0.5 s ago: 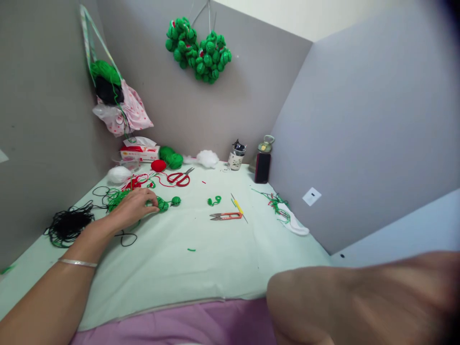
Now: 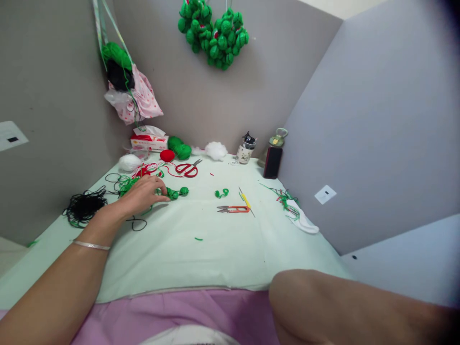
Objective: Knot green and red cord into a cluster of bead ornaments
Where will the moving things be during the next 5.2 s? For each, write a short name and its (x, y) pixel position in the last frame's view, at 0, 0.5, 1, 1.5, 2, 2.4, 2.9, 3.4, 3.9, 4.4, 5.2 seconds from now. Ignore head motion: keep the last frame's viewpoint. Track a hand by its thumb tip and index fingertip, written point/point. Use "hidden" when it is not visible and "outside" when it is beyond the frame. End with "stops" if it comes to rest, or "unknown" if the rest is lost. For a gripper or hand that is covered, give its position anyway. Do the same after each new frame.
green crocheted ball: (172, 195) (182, 196) (195, 212) (187, 215) (179, 219) (187, 221) (190, 217) stops
left hand: (169, 197)/(166, 195) (179, 186)/(177, 187) (205, 200)/(202, 204) (200, 196)/(205, 207) (195, 190)/(202, 193) (196, 200)/(205, 191) (196, 201)/(205, 189) (195, 204)/(205, 191) (196, 204)/(204, 193) (195, 203)/(206, 195) (194, 202)/(203, 202)

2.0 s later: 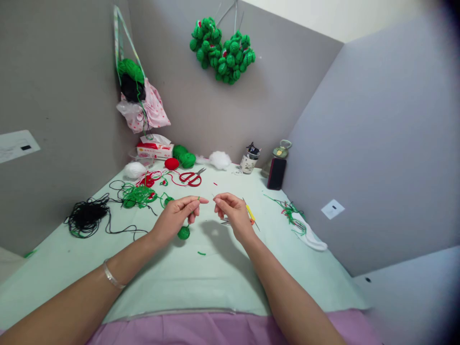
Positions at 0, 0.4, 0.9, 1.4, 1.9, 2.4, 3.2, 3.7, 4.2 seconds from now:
green crocheted ball: (184, 232) (191, 234) (195, 230) (196, 231) (196, 230) (196, 230) (195, 231) (191, 228) (191, 231)
metal sewing needle: (213, 199) (207, 202) (207, 203) hidden hidden hidden hidden (201, 208) (200, 207)
left hand: (201, 202)/(207, 204) (200, 211)/(210, 202) (201, 213)/(210, 200) (200, 215)/(209, 202) (200, 216)/(208, 204) (200, 215)/(211, 206) (199, 214)/(207, 213) (202, 207)/(200, 207) (200, 209)/(196, 213)
right hand: (216, 199)/(214, 202) (207, 205)/(205, 209) (207, 207)/(206, 212) (206, 207)/(205, 212) (207, 206)/(205, 210) (206, 207)/(206, 212) (205, 209)/(208, 214) (204, 210)/(203, 215) (204, 211)/(203, 219)

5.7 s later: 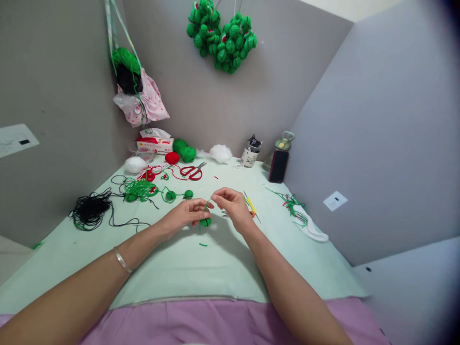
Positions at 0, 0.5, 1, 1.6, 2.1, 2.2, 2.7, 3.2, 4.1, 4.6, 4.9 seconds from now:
green crocheted ball: (205, 221) (207, 222) (208, 220) (208, 224) (208, 227) (209, 230) (215, 218) (215, 223) stops
green crocheted leaf and stem: (228, 195) (228, 195) (225, 196) (222, 197) (205, 201) (203, 199) (202, 198) (206, 205) (209, 212) (207, 207) (206, 207)
left hand: (212, 214)/(214, 210) (213, 216)/(214, 212) (213, 211)/(212, 212) (211, 208)/(211, 211) (205, 200)/(208, 205) (206, 201)/(206, 201) (207, 202)/(209, 192) (210, 208)/(212, 196) (212, 211)/(215, 201) (208, 207)/(211, 195) (209, 207)/(211, 195)
right hand: (212, 196)/(213, 199) (224, 187)/(226, 190) (226, 187)/(225, 192) (224, 198)/(223, 199) (208, 204)/(210, 204) (205, 207)/(207, 208) (214, 196)/(216, 198) (207, 201)/(212, 203) (217, 193)/(219, 195) (215, 196)/(216, 197) (214, 196)/(214, 198)

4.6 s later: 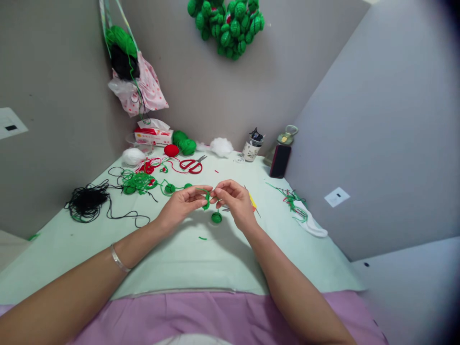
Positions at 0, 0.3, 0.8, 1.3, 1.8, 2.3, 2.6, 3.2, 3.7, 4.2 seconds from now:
green crocheted ball: (216, 218) (216, 217) (216, 216) (217, 216) (214, 217) (209, 216) (206, 215) (205, 236) (215, 211) (212, 206)
left hand: (208, 201)/(212, 189) (209, 201)/(211, 189) (209, 201)/(212, 188) (209, 201)/(211, 189) (209, 201)/(210, 187) (211, 203)/(214, 185) (212, 204)/(214, 185) (212, 210)/(217, 186) stops
right hand: (216, 190)/(217, 191) (215, 190)/(215, 192) (214, 190)/(215, 192) (212, 193)/(211, 196) (208, 197)/(203, 199) (210, 200)/(205, 198) (211, 196)/(209, 199) (212, 206)/(204, 204) (222, 195)/(222, 195) (226, 186)/(225, 187)

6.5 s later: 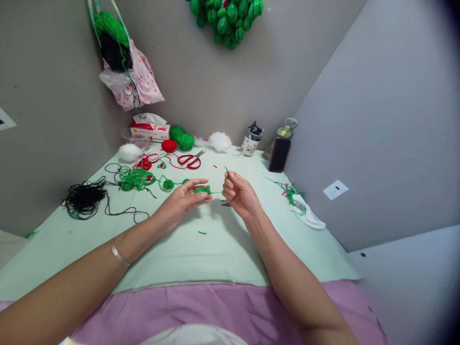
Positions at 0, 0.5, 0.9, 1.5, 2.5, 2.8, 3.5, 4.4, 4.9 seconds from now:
green crocheted ball: (202, 193) (193, 181) (197, 181) (199, 183) (201, 188) (201, 192) (203, 189) (203, 190) (205, 194)
green crocheted leaf and stem: (205, 190) (199, 184) (205, 192) (205, 194) (207, 201) (206, 202) (210, 198) (209, 198) (208, 207)
metal sewing needle: (226, 171) (216, 176) (209, 182) (209, 187) (209, 189) (209, 188) (211, 185) (209, 181) (212, 188)
left hand: (208, 193)/(209, 182) (197, 180)/(202, 174) (195, 176)/(202, 180) (196, 178)/(206, 180) (198, 181)/(208, 184) (202, 184)/(208, 190) (201, 185)/(210, 182) (206, 191)/(210, 183) (208, 194)/(212, 192)
right hand: (228, 173)/(228, 177) (221, 180)/(218, 179) (214, 185)/(213, 186) (211, 188)/(210, 189) (213, 189)/(208, 188) (213, 192)/(209, 192) (215, 189)/(212, 189) (211, 189)/(212, 185) (211, 189)/(208, 188)

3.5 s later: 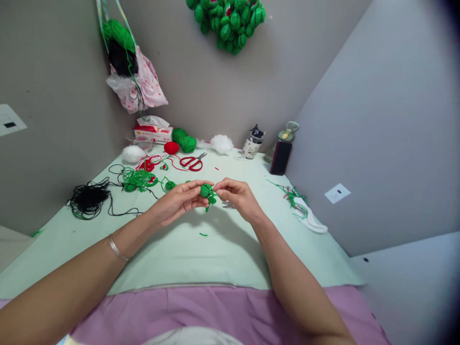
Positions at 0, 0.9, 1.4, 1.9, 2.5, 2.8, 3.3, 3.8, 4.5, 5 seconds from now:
green crocheted ball: (205, 191) (205, 192) (207, 195) (209, 197) (212, 203) (211, 200) (206, 206) (213, 206) (202, 185) (201, 186)
green crocheted leaf and stem: (211, 200) (211, 199) (210, 209) (206, 211) (208, 218) (208, 215) (201, 220) (205, 220) (199, 201) (201, 199)
metal sewing needle: (213, 187) (211, 183) (214, 190) (217, 198) (233, 173) (227, 178) (217, 187) (228, 172) (209, 193) (208, 194)
left hand: (203, 187)/(212, 184) (208, 193)/(212, 185) (210, 196)/(214, 194) (211, 196)/(216, 198) (214, 202)/(218, 204) (212, 197)/(216, 193) (213, 196)/(212, 202) (217, 207)/(216, 203) (201, 183)/(206, 181) (202, 186)/(204, 180)
right hand: (217, 191)/(213, 190) (212, 191)/(214, 187) (212, 191)/(210, 190) (214, 189)/(214, 192) (229, 179)/(231, 182) (227, 179)/(228, 183) (219, 185)/(220, 188) (229, 178)/(228, 182) (212, 192)/(210, 197) (213, 195)/(210, 199)

